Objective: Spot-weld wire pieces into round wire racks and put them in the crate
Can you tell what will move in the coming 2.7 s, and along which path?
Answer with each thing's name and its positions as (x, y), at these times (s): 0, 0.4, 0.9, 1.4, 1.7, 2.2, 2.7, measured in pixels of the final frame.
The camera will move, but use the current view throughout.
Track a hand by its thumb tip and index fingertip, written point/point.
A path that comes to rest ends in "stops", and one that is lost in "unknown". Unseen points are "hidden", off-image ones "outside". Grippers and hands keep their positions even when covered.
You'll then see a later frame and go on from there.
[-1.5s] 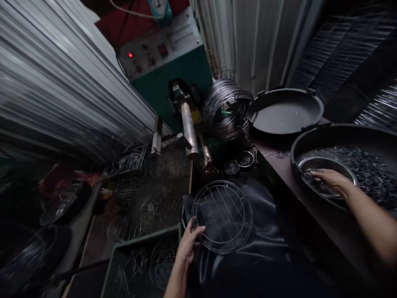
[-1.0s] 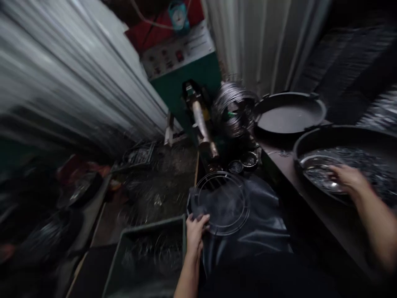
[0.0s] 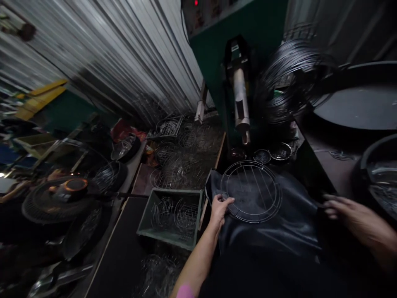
round wire rack: (251, 191) (244, 178) (238, 159) (246, 154) (239, 146) stops
bunch of short wire pieces: hidden (310, 193) (298, 195) (299, 194) (301, 193) (298, 190) (281, 169)
left hand: (234, 197)/(224, 195) (225, 192)/(215, 180) (222, 167)/(214, 157) (227, 161)/(221, 160) (222, 154)/(222, 157) (221, 152)/(219, 156) (220, 149)/(218, 153)

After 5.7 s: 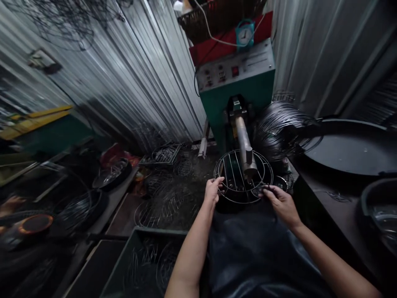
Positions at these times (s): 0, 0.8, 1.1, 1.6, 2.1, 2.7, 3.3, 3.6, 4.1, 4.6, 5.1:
round wire rack: (243, 176) (236, 178) (235, 178) (237, 178) (237, 177) (236, 177) (235, 177) (237, 179) (239, 178) (238, 177) (238, 175)
bunch of short wire pieces: (263, 189) (256, 194) (254, 194) (256, 192) (255, 189) (255, 187) (281, 206) (280, 214) (257, 196) (254, 192) (253, 187)
right hand: (265, 188)/(262, 187) (254, 195)/(252, 193) (254, 197)/(251, 195) (255, 194)/(253, 192) (254, 191)/(252, 189) (253, 189)/(251, 188) (280, 210)/(278, 204) (277, 215)/(280, 215) (255, 196)/(255, 194) (253, 194)/(253, 193) (253, 189)/(252, 188)

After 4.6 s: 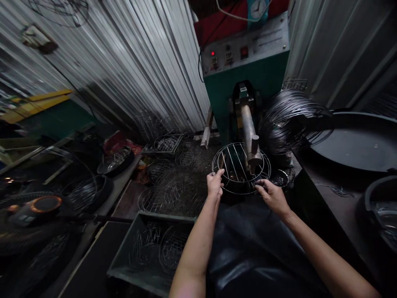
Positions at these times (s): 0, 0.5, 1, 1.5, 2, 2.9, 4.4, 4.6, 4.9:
bunch of short wire pieces: (257, 183) (256, 179) (279, 209) (273, 214) (259, 187) (260, 186) (288, 212) (290, 211) (291, 211)
left hand: (224, 168)/(218, 174) (225, 165)/(219, 172) (221, 163)/(218, 168) (226, 176)/(219, 179) (228, 179)/(218, 178) (230, 176)/(220, 177) (221, 166)/(219, 171) unknown
right hand: (256, 185)/(255, 185) (256, 180)/(255, 180) (278, 208)/(276, 208) (271, 212)/(270, 212) (257, 190)/(254, 188) (260, 186)/(257, 186) (289, 214)/(283, 210) (289, 213)/(287, 211) (290, 213)/(288, 210)

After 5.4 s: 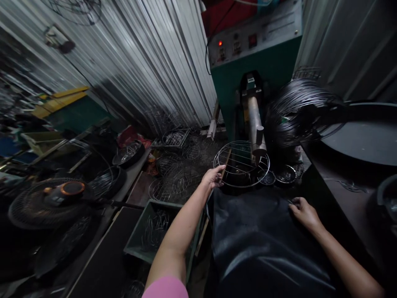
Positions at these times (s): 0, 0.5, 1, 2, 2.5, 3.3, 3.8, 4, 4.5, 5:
bunch of short wire pieces: (292, 202) (289, 203) (261, 176) (262, 170) (277, 177) (268, 181) (257, 180) (258, 177) (260, 172) (259, 170)
right hand: (291, 205)/(293, 205) (285, 202)/(290, 206) (259, 177)/(258, 177) (261, 171)/(259, 172) (279, 181)/(276, 179) (271, 183)/(267, 181) (255, 181)/(252, 180) (257, 179)/(254, 178) (260, 174)/(257, 174) (260, 172)/(257, 172)

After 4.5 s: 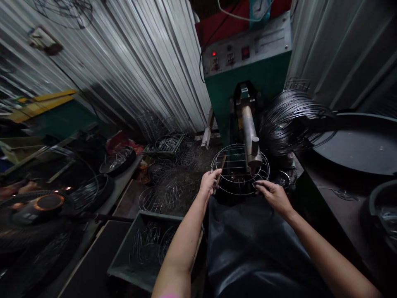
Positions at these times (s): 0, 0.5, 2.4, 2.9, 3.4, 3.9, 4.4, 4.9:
round wire rack: (240, 170) (240, 169) (235, 180) (237, 178) (238, 172) stops
short bent wire piece: hidden hidden outside (342, 205) (255, 182) stops
left hand: (222, 168)/(219, 173) (222, 168)/(218, 174) (221, 183)/(219, 190) (221, 182)/(219, 186) (222, 176)/(216, 179) stops
right hand: (256, 185)/(253, 185) (256, 183)/(253, 182) outside (347, 208)/(341, 202) (255, 186)/(253, 186) stops

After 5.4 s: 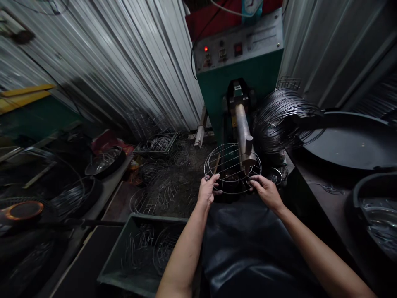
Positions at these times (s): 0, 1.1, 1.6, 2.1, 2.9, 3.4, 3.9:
short bent wire piece: hidden hidden hidden hidden (248, 188) (250, 182) (250, 175)
left hand: (219, 173)/(212, 176) (220, 180)/(218, 184) (205, 169)/(205, 174) (211, 172)/(208, 176) (215, 174)/(210, 177) (217, 171)/(212, 175) (217, 169)/(214, 172)

